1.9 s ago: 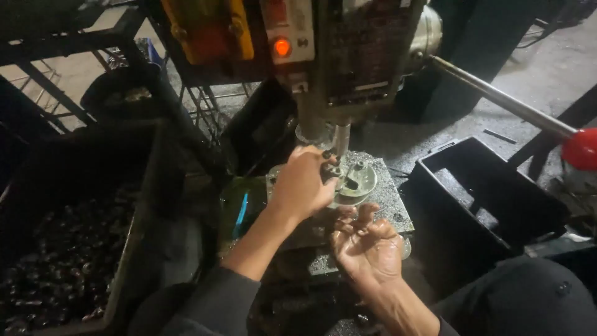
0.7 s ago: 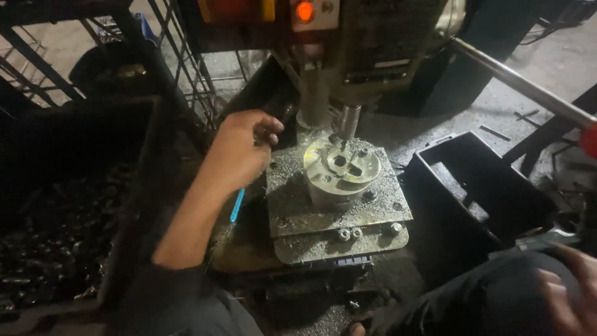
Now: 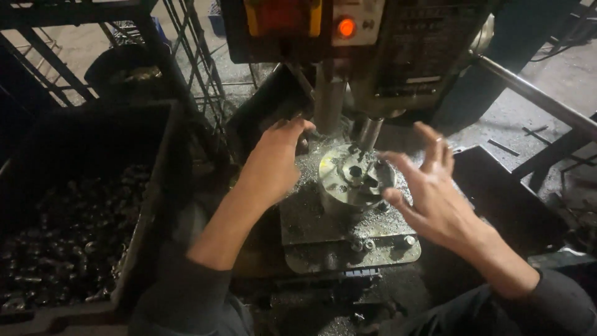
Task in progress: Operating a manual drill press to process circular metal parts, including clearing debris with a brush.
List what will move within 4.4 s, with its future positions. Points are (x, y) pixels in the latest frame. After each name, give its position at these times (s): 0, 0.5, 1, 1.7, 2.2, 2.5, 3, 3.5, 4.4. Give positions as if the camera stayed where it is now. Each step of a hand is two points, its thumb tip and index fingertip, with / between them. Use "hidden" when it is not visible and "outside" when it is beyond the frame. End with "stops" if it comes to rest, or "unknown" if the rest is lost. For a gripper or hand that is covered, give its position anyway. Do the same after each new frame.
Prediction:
curved metal fixture latch: (381, 175) (371, 177) (370, 174) (367, 179) (381, 179) stops
small dark metal part: hidden hidden (310, 144) (336, 153) (350, 157) (355, 163) (363, 161) (357, 163) (362, 167)
left hand: (280, 164)/(313, 130) (290, 172)/(317, 139) (299, 160)/(321, 127) (333, 169)/(346, 133) (347, 175)/(353, 132) (344, 174)/(350, 140) (355, 172)/(364, 151) (345, 172)/(346, 132) (345, 172)/(349, 141)
right hand: (386, 192)/(379, 159) (366, 206)/(354, 169) (354, 182)/(361, 174) (352, 203)/(359, 180) (395, 177)/(403, 179) (409, 174)/(417, 174) (406, 175)/(415, 176) (400, 180)/(411, 177) (394, 182)/(404, 172)

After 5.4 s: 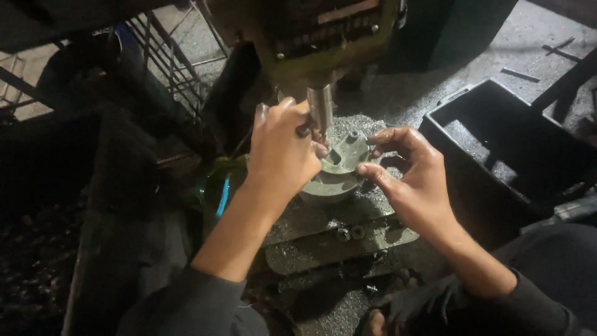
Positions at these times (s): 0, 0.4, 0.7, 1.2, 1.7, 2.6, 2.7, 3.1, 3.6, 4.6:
blue toothbrush: (223, 198) (223, 198) (223, 198) (225, 192) (200, 188) (213, 185) (229, 183) (315, 184) (316, 189) (226, 177)
drill press feed handle with red knob: (582, 1) (582, 1) (582, 1) (582, 1) (582, 1) (582, 1) (582, 1) outside outside (536, 47)
left hand: (319, 152)/(318, 126) (272, 126)/(284, 99) (215, 170)/(197, 158) (236, 228)/(224, 203) (213, 238)/(192, 199) (236, 240)/(207, 194) (251, 234)/(226, 190) (318, 237)/(313, 180) (315, 225)/(311, 182) (239, 243)/(217, 191)
right hand: (355, 167)/(374, 142) (339, 167)/(369, 135) (354, 158)/(377, 132) (393, 150)/(400, 137) (394, 156)/(400, 140) outside unknown

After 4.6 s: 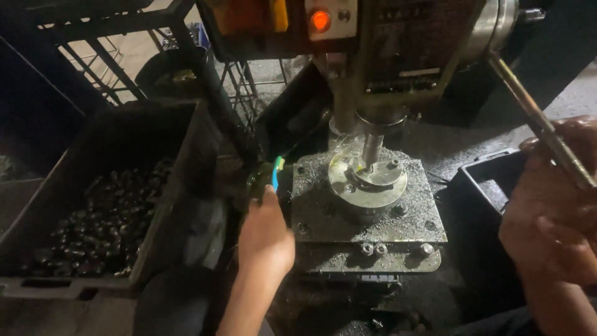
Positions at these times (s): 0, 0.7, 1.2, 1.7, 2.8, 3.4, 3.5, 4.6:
blue toothbrush: (276, 175) (268, 182) (262, 199) stops
drill press feed handle with red knob: (536, 117) (567, 90) stops
left hand: (273, 233)/(264, 187) (267, 226)/(257, 190) (270, 204)/(265, 191) (282, 179)/(282, 162) (279, 184)/(279, 163) (290, 202)/(302, 173) (289, 204)/(301, 174) (142, 193)/(135, 190)
right hand: (580, 164)/(589, 157) (427, 209)/(426, 200) (412, 216)/(411, 220) (397, 218)/(398, 225) (399, 228)/(397, 235) (393, 225)/(396, 230) (395, 225)/(395, 231) (388, 218)/(387, 184)

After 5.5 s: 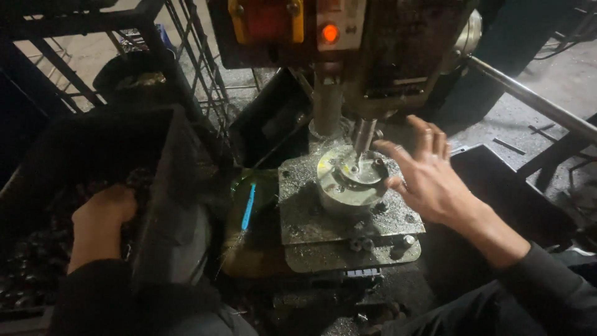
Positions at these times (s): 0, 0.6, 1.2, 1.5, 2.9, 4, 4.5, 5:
curved metal fixture latch: (369, 173) (365, 171) (367, 173) (367, 173) (367, 173) (378, 179) (373, 181) (382, 180)
small dark metal part: (354, 169) (354, 169) (354, 169) (354, 169) (354, 195) hidden hidden hidden
small dark metal part: hidden hidden (230, 147) hidden hidden (313, 181) (317, 175) (319, 177)
left hand: (136, 202)/(124, 198) (124, 202)/(118, 205) (230, 149)/(236, 132) (313, 168)/(333, 151) (359, 214)/(353, 201) (302, 196)/(320, 187) (302, 189)/(326, 180) (316, 197)/(327, 181)
right hand: (382, 182)/(374, 150) (395, 204)/(358, 168) (397, 206)/(399, 207) (383, 244)/(389, 216) (421, 260)/(391, 247) (394, 204)/(386, 168) (383, 185)/(367, 163) (381, 184)/(375, 149)

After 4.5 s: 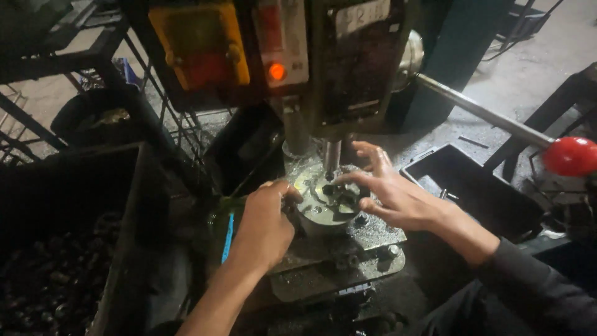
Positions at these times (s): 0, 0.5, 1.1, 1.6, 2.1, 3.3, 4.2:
blue toothbrush: (229, 235) (229, 235) (229, 235) (229, 235) (229, 235) (229, 235) (228, 217)
small dark metal part: (290, 201) (292, 203) (287, 194) (309, 174) (324, 188) (329, 193) (329, 193)
left hand: (278, 216)/(301, 203) (293, 222)/(302, 204) (298, 213)/(297, 192) (308, 184)/(317, 163) (323, 191)/(325, 162) (227, 208)/(224, 191) (228, 240)/(212, 225)
right hand: (356, 203)/(340, 180) (355, 202)/(346, 165) (376, 180)/(375, 155) (335, 214)/(329, 194) (370, 189)/(375, 187) (377, 232)/(366, 225) (377, 239)/(371, 230)

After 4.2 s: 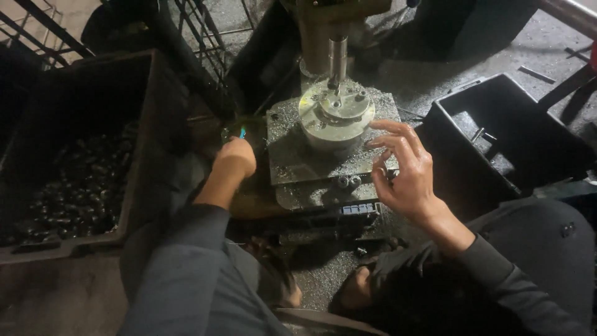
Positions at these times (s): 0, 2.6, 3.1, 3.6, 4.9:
blue toothbrush: (243, 133) (299, 102) (241, 129) (242, 132) (242, 146)
drill press feed handle with red knob: (571, 13) outside (499, 7) (422, 21) (422, 21)
left hand: (243, 156)/(229, 141) (289, 155)/(293, 108) (243, 169)/(232, 133) (254, 165)/(230, 135) (135, 138)/(131, 145)
right hand: (378, 157)/(373, 147) (514, 131)/(570, 74) (477, 128)/(528, 52) (395, 151)/(405, 114) (379, 153)/(387, 126)

